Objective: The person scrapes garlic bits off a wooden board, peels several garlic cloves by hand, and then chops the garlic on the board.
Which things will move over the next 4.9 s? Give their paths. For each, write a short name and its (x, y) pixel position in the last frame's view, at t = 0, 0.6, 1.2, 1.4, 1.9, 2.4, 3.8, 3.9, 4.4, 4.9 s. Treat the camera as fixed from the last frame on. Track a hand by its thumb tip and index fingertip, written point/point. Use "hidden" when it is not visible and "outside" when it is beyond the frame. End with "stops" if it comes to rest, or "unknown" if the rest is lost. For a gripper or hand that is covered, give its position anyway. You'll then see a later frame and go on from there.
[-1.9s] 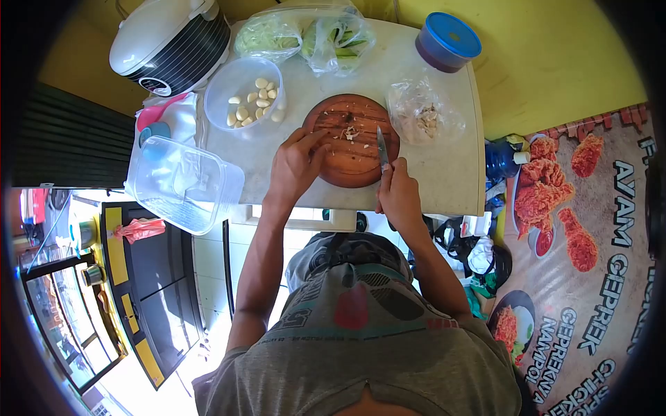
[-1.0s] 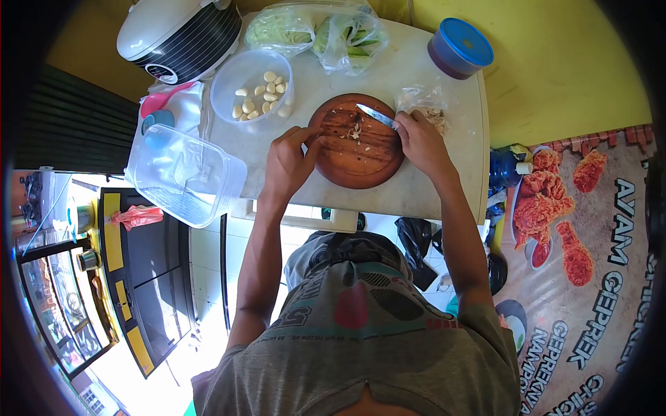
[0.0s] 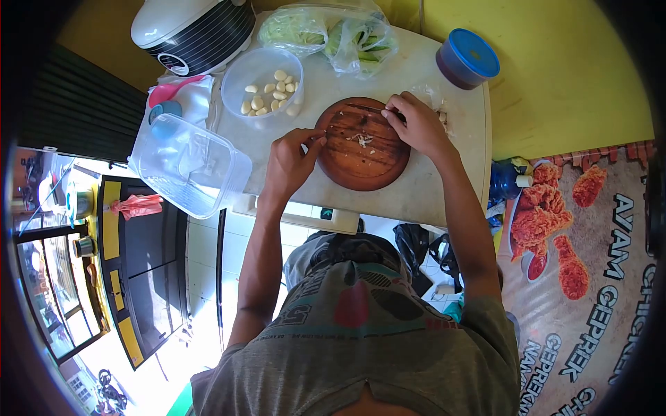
small knife with black handle: (379, 112) (395, 130) (383, 150) (395, 141) (362, 129) (361, 135) (462, 119) (464, 120) (389, 155) (369, 146)
bunch of garlic skin scraps: (364, 140) (364, 140) (364, 140) (364, 140) (361, 145) hidden (454, 136) (456, 141) hidden hidden
left hand: (320, 142)/(320, 132) (335, 147)/(335, 128) (349, 170)/(353, 150) (343, 164)/(346, 142) (325, 156)/(321, 142) (324, 154)/(320, 144) (359, 134)/(359, 126) (359, 137)/(355, 126) (354, 135)/(356, 120) (353, 136)/(361, 122)
right hand: (384, 116)/(389, 112) (400, 139)/(407, 138) (389, 162)/(399, 163) (391, 157)/(404, 150) (364, 149)/(371, 135) (368, 146)/(375, 139) (455, 126)/(456, 134) (454, 130)/(455, 138) (391, 166)/(393, 163) (368, 168)/(377, 161)

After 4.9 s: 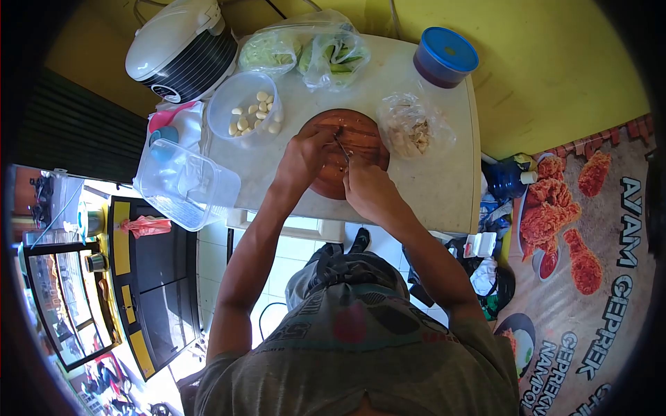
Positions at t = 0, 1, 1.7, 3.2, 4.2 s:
small knife with black handle: (346, 155) (342, 157) (353, 153) (444, 120) (364, 139)
garlic clove: (326, 145) (326, 143) (317, 139) (307, 148) (348, 144)
left hand: (329, 148)/(335, 133) (325, 144)/(320, 137) (314, 140)/(316, 138) (298, 147)/(306, 147) (340, 147)/(339, 136)
right hand: (346, 177)/(355, 169) (342, 180)/(351, 176) (350, 171)/(350, 176) (430, 128)/(438, 130) (351, 152)/(352, 143)

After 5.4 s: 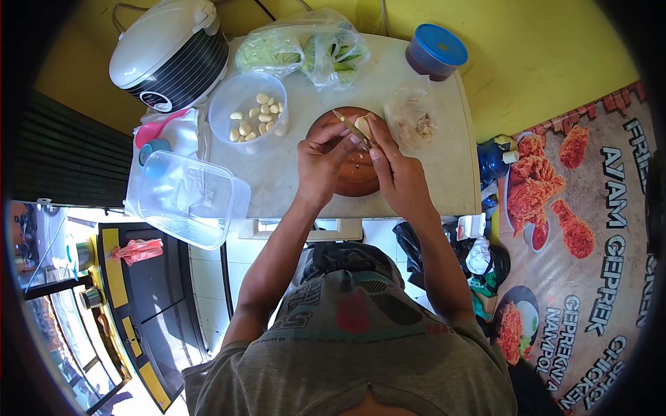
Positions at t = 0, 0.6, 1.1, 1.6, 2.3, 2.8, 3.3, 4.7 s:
small knife with black handle: (356, 132) (363, 148) (360, 143) (356, 146) (356, 148) (356, 145) (358, 132) (344, 139)
garlic clove: (362, 127) (346, 134) (348, 133) (347, 134) (344, 132) (340, 126) (335, 123) (341, 130)
left hand: (357, 138)/(356, 123) (345, 140)/(346, 130) (344, 138)/(347, 130) (342, 138)/(345, 129) (347, 130)/(342, 123) (343, 122)/(342, 122) (325, 121)/(338, 117) (333, 137)/(335, 126)
right hand: (373, 153)/(373, 119) (369, 155)/(370, 166) (361, 156)/(362, 173) (353, 161)/(355, 176) (352, 160)/(354, 174) (356, 158)/(352, 177) (369, 145)/(357, 149) (357, 160)/(354, 123)

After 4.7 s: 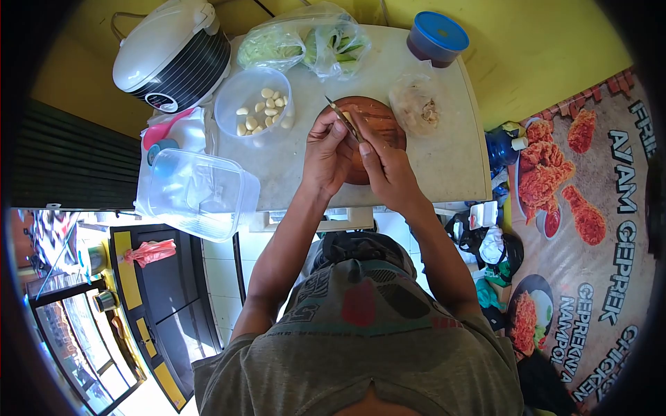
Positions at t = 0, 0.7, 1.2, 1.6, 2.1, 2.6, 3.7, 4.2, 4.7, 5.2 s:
small knife with black handle: (349, 125) (351, 119) (349, 111) (379, 112) (405, 114) (365, 117) (362, 114) (362, 113) (365, 110) (366, 117)
garlic clove: (347, 118) (349, 112) (345, 118) (357, 115) (377, 117) (368, 113) (364, 110) (363, 108) (359, 113) (362, 116)
left hand: (338, 124)/(340, 114) (334, 118)/(340, 105) (336, 116)/(342, 101) (346, 115)/(348, 102) (373, 129)/(371, 111) (362, 121)/(365, 102) (357, 116)/(360, 100) stops
right hand: (363, 145)/(358, 109) (367, 143)/(362, 105) (362, 141)/(357, 104) (386, 128)/(375, 103) (384, 122)/(380, 120) (377, 139)/(378, 103) (373, 139)/(377, 99) (375, 139)/(375, 100) (374, 135)/(371, 102) (378, 142)/(372, 113)

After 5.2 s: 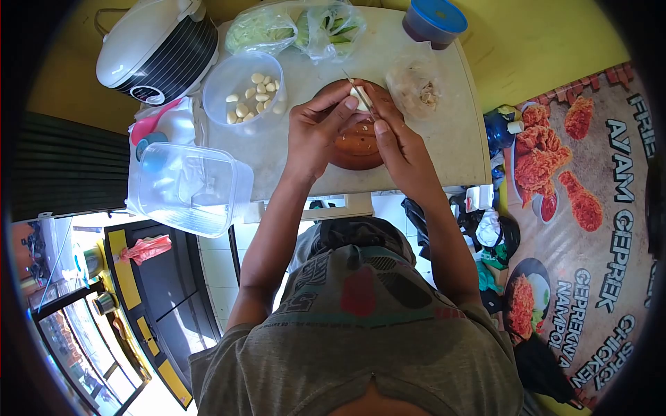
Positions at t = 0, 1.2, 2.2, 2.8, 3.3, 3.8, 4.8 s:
small knife with black handle: (364, 100) (365, 101) (451, 116) (454, 89) (459, 84) (363, 126) (364, 125)
garlic clove: (360, 99) (355, 100) (349, 97) (352, 104) (353, 108) (364, 111) (366, 111)
left hand: (351, 102)/(355, 85) (346, 101)/(352, 80) (339, 101)/(341, 87) (346, 117)/(343, 96) (340, 110)/(346, 89) (349, 120)/(356, 101) (349, 117)/(356, 101)
right hand: (377, 126)/(370, 95) (377, 122)/(365, 99) (461, 102)/(438, 101) (442, 90)/(442, 88) (445, 80)/(445, 79) (368, 142)/(369, 93) (376, 141)/(370, 99)

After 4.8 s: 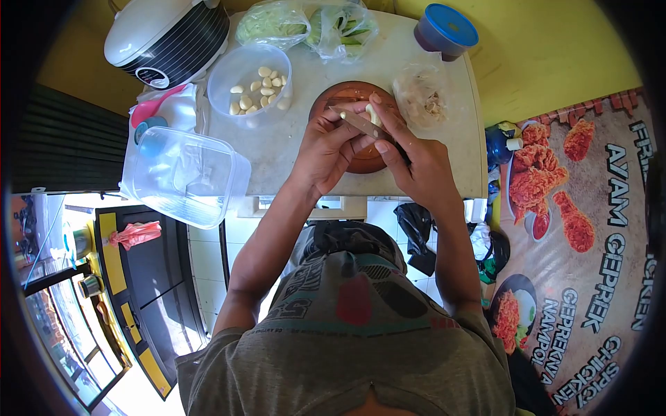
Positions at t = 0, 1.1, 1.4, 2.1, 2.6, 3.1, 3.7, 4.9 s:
small knife with black handle: (369, 128) (369, 115) (377, 108) (385, 102) (363, 122) (371, 118) (373, 105) (426, 102)
garlic clove: (373, 114) (374, 124) (373, 117) (370, 113) (361, 104) (363, 104) (365, 113) (264, 77)
left hand: (354, 118)/(363, 104) (361, 120)/(361, 108) (363, 117)/(365, 106) (357, 114)/(362, 103) (342, 114)/(358, 97) (347, 115)/(360, 102) (349, 115)/(359, 104) (271, 72)/(266, 59)
right hand: (380, 145)/(378, 103) (381, 138)/(377, 103) (387, 135)/(386, 96) (388, 126)/(384, 95) (371, 141)/(371, 97) (375, 137)/(380, 92) (376, 135)/(374, 97) (430, 106)/(419, 89)

